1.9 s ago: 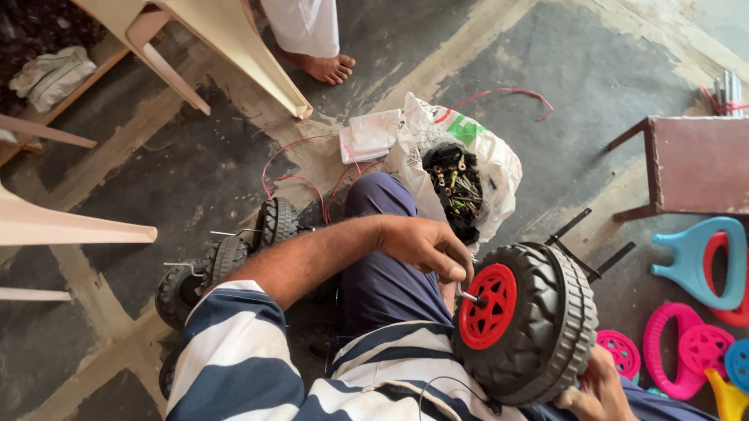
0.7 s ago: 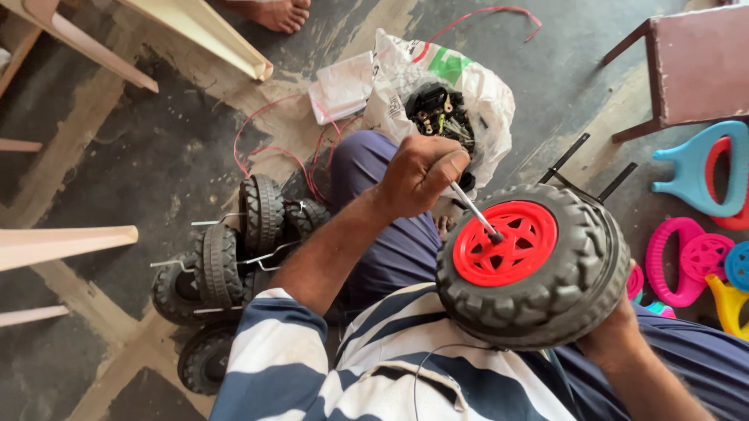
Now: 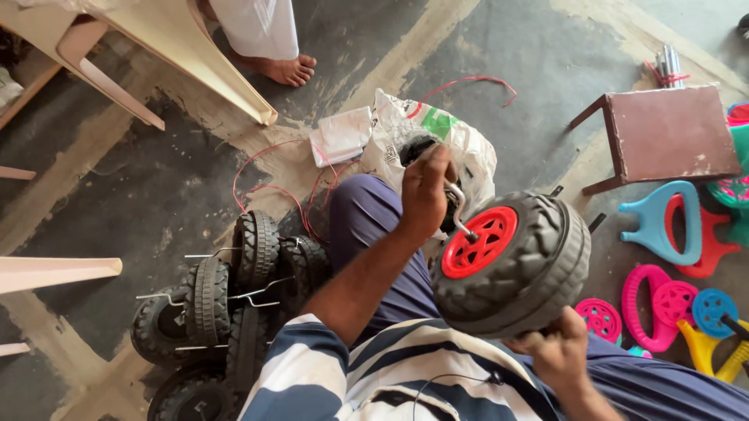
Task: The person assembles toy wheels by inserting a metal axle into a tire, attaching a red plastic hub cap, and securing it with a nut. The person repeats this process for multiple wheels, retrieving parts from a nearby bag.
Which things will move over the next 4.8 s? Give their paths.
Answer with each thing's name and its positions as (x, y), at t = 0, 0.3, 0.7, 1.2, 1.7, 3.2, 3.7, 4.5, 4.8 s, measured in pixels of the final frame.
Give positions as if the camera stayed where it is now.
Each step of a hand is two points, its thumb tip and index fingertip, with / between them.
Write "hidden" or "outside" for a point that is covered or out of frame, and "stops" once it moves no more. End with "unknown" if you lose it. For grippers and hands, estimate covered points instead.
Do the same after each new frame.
black toy wheel with red hub: (510, 264) (516, 273) (532, 257) (528, 257) (526, 259) (527, 246) (498, 244) (528, 256) (526, 265)
bent metal crank axle: (460, 208) (468, 204) (472, 198) (469, 198) (465, 196) (462, 173) (449, 179) (463, 217) (466, 231)
small brass axle bracket: hidden hidden hidden hidden hidden (472, 182) (458, 176) (453, 210) hidden
left hand: (442, 152)/(449, 176) (464, 158)/(465, 181) (469, 153)/(463, 182) (480, 159)/(474, 184) (489, 169)/(480, 196) (495, 220)/(467, 195) (459, 177)/(467, 186) (463, 240)/(479, 185) (457, 245)/(475, 203)
right hand: (514, 326)/(523, 306) (536, 327)/(534, 306) (524, 321)/(533, 294) (548, 302)/(528, 293) (534, 312)/(549, 281) (509, 317)/(527, 287) (517, 308)/(512, 284) (564, 323)/(542, 285) (567, 333)/(539, 293)

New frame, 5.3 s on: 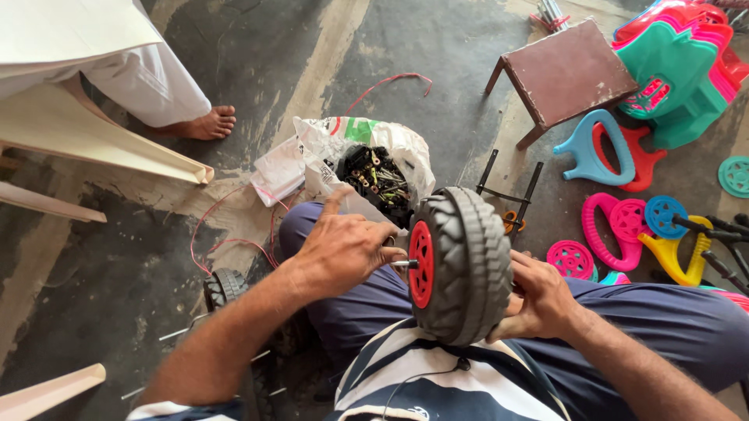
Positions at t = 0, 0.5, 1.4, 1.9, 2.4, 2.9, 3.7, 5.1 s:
black toy wheel with red hub: (460, 265) (447, 278) (472, 251) (464, 247) (462, 247) (459, 242) (445, 239) (428, 236)
bent metal crank axle: (403, 263) (368, 273) (399, 200) (388, 192) (384, 203) (384, 210) (383, 197) (359, 200)
left hand: (402, 256)/(391, 236) (389, 246)/(392, 260) (415, 251)/(401, 188) (428, 224)/(396, 203) (427, 231)/(390, 222) (416, 240)/(391, 213) (378, 215)/(371, 213) (369, 199)/(377, 219)
right hand: (491, 338)/(489, 267) (492, 318)/(485, 265) (512, 324)/(507, 282) (470, 326)/(484, 274) (484, 330)/(485, 278) (475, 311)/(482, 262) (465, 291)/(472, 275) (439, 302)/(449, 263)

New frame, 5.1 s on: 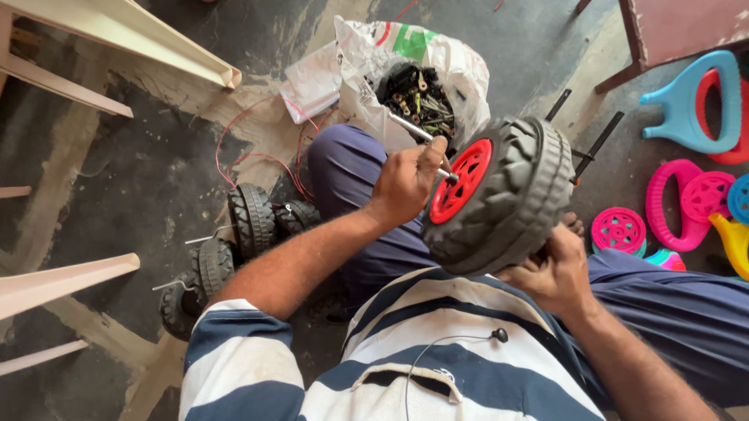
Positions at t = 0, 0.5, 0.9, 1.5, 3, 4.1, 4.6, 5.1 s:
black toy wheel with red hub: (499, 196) (501, 191) (494, 203) (514, 151) (521, 110) (582, 100) (577, 97) (579, 112)
bent metal crank axle: (427, 143) (433, 135) (442, 195) (573, 150) (474, 93) (669, 127) (678, 123) (659, 138)
black metal fork frame: (579, 150) (579, 150) (579, 150) (579, 150) (534, 169) (533, 177) (523, 187) (523, 187)
small brass axle bracket: hidden (447, 166) (436, 195) (465, 168) (472, 93) (531, 107) stops
small brass axle bracket: hidden hidden hidden (593, 166) hidden (633, 111) (621, 111) (621, 134)
left hand: (442, 144)/(443, 167) (439, 161)/(455, 151) (429, 204)/(434, 181) (463, 177)/(461, 160) (484, 104)/(472, 100) (528, 112)/(530, 106) (532, 104)/(530, 102) (527, 114)/(522, 105)
right hand: (494, 269)/(515, 230) (503, 269)/(509, 233) (531, 269)/(524, 231) (577, 168)/(590, 129) (554, 162)/(564, 156) (558, 176)/(561, 152) (611, 128)/(613, 111) (600, 166)/(606, 140)

